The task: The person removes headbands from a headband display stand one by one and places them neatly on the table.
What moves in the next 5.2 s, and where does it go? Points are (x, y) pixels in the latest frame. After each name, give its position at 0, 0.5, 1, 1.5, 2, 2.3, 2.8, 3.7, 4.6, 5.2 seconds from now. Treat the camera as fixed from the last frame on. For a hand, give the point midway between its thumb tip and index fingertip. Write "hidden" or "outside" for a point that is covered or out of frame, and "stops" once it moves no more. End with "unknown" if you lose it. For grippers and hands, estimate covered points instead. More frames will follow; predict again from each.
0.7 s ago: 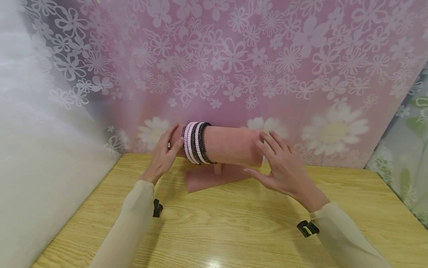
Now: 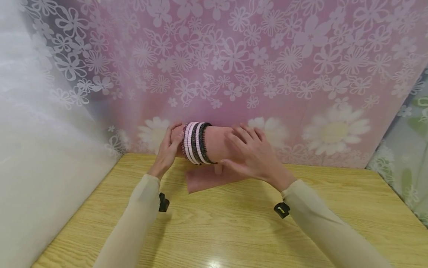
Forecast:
black toothed headband: (203, 143) (203, 143) (203, 143) (206, 144) (207, 145) (208, 145) (208, 144) (212, 145) (216, 146) (221, 146)
right hand: (229, 148) (232, 146) (222, 141) (209, 137) (209, 138) (211, 138) (211, 137) (215, 139) (218, 139) (224, 139)

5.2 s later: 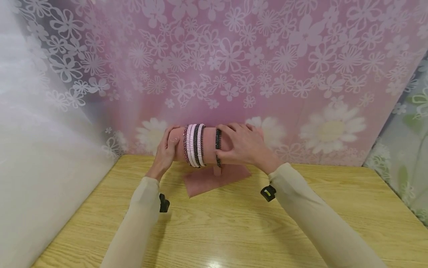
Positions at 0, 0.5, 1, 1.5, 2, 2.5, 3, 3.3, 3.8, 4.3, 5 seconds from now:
black toothed headband: (218, 146) (221, 146) (227, 146) (229, 147) (234, 146) (238, 146) (241, 146) (243, 146) (246, 146) (249, 147) (256, 146)
right hand: (222, 139) (225, 139) (229, 140) (232, 140) (237, 140) (240, 140) (244, 140) (245, 141) (248, 141) (251, 141) (256, 141)

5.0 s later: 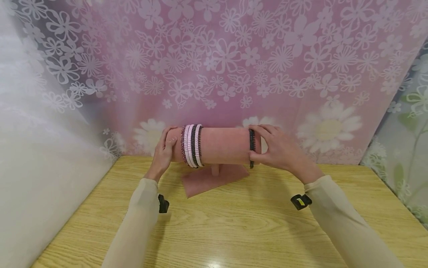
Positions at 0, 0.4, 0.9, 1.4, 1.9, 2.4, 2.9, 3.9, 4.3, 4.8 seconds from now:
black toothed headband: (253, 146) (256, 146) (257, 143) (258, 142) (259, 141) (264, 141) (272, 145) (292, 155) (299, 161) (308, 169)
right hand: (254, 140) (256, 141) (261, 143) (264, 147) (266, 150) (272, 153) (283, 159) (302, 171) (310, 176) (318, 183)

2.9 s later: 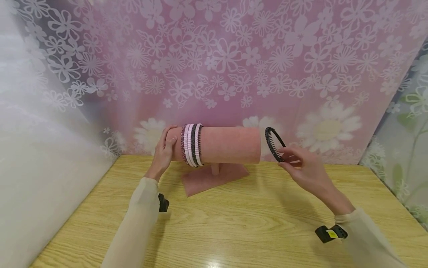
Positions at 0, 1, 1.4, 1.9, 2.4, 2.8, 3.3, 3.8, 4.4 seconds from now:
black toothed headband: (272, 144) (292, 154) (298, 160) (306, 169) (316, 177) (326, 182) (333, 184) (339, 182) (345, 182)
right hand: (283, 158) (302, 170) (310, 176) (317, 183) (330, 191) (339, 193) (347, 193) (355, 190) (363, 192)

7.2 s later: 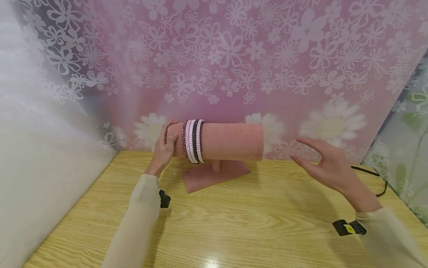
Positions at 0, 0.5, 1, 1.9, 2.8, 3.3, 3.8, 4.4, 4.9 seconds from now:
right hand: (298, 149) (284, 144) (272, 141) (247, 135) (221, 129) (208, 127) (203, 130) stops

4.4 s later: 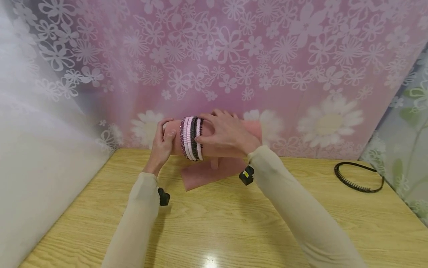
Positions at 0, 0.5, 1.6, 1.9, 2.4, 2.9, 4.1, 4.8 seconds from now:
white headband with dark teeth: (199, 138) (200, 139) (203, 139) (206, 140) (210, 139) (214, 140) (225, 139) (232, 140)
right hand: (201, 128) (204, 128) (207, 129) (210, 129) (214, 129) (218, 129) (228, 130) (235, 130)

